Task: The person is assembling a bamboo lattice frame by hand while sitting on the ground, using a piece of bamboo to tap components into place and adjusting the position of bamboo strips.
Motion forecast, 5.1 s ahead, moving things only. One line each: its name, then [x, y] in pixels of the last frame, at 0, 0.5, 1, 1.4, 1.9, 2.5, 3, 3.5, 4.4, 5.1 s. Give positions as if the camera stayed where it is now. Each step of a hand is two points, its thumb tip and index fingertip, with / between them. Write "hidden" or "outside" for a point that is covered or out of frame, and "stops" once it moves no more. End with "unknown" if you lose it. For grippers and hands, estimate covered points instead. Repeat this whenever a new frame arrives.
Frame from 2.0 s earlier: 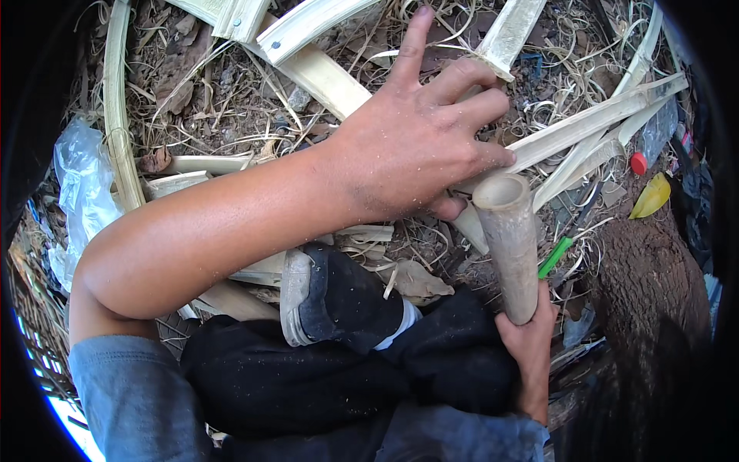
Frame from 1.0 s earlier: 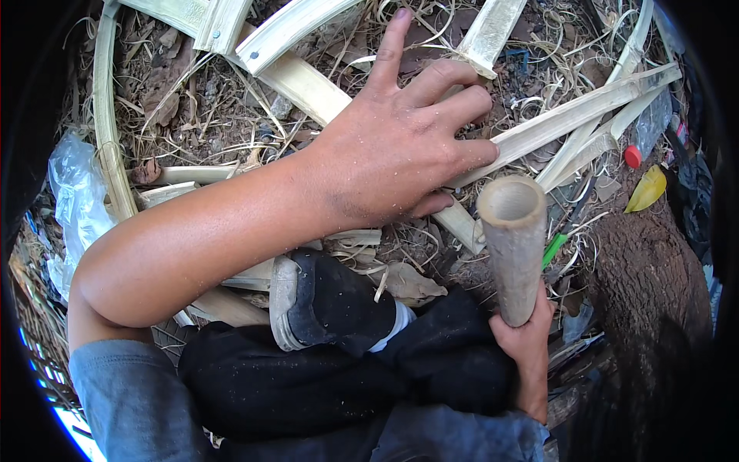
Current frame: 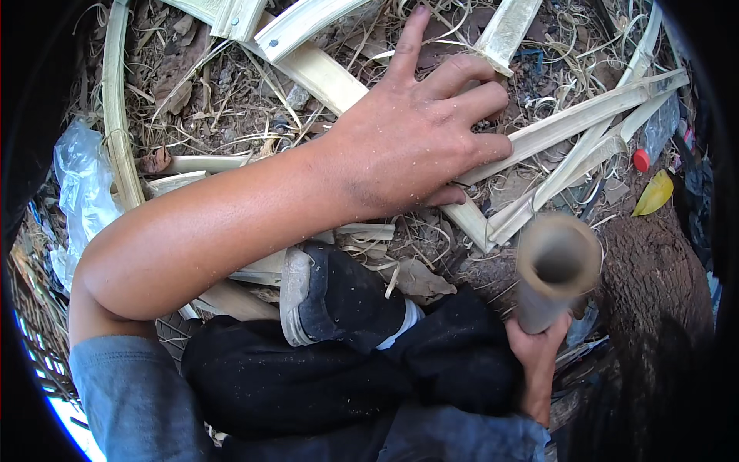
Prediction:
thick hollow bamboo tube: [551, 281] [530, 255] [528, 260] [521, 249] [576, 286] [512, 247] [589, 287] [580, 283] [497, 251] [533, 238]
left hand: [442, 185]/[500, 151] [471, 184]/[510, 137] [454, 178]/[498, 145] [446, 183]/[498, 148] [448, 188]/[502, 150] [445, 185]/[497, 149] [450, 177]/[504, 140] [450, 182]/[505, 144] [466, 166]/[498, 142] [471, 162]/[517, 138]
right hand: [514, 313]/[531, 284] [513, 319]/[527, 292] [508, 310]/[521, 290] [510, 308]/[525, 288] [513, 314]/[530, 293] [510, 304]/[521, 286] [514, 310]/[536, 288] [523, 321]/[548, 291] [498, 309]/[517, 280] [517, 302]/[532, 279]

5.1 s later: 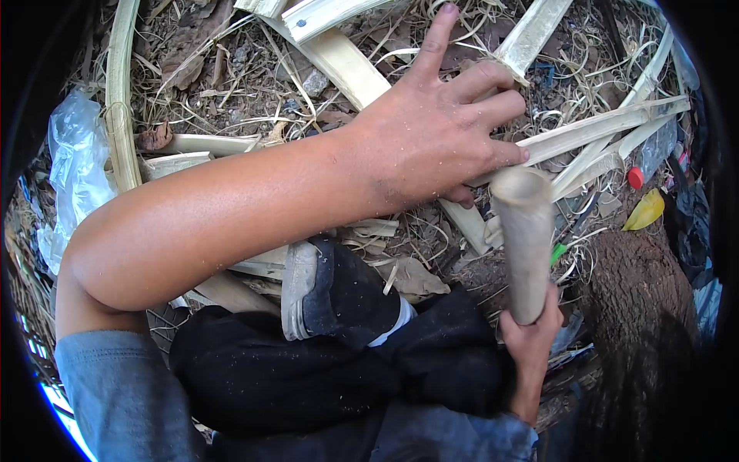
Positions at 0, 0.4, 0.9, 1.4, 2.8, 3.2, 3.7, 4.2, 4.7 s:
thick hollow bamboo tube: [525, 246] [504, 253] [569, 298] [556, 275] [609, 299] [555, 260] [551, 250] [511, 263] [519, 255]
left hand: [480, 168]/[526, 149] [479, 176]/[518, 143] [491, 172]/[530, 136] [493, 172]/[536, 123] [449, 189]/[515, 156] [452, 187]/[511, 146] [456, 193]/[513, 149] [447, 190]/[521, 157] [447, 190]/[524, 157]
right hand: [507, 308]/[522, 286] [498, 313]/[519, 289] [513, 310]/[536, 288] [512, 313]/[525, 298] [535, 311]/[565, 298] [526, 299]/[558, 286] [506, 326]/[526, 307] [509, 336]/[532, 318] [508, 339]/[529, 316]

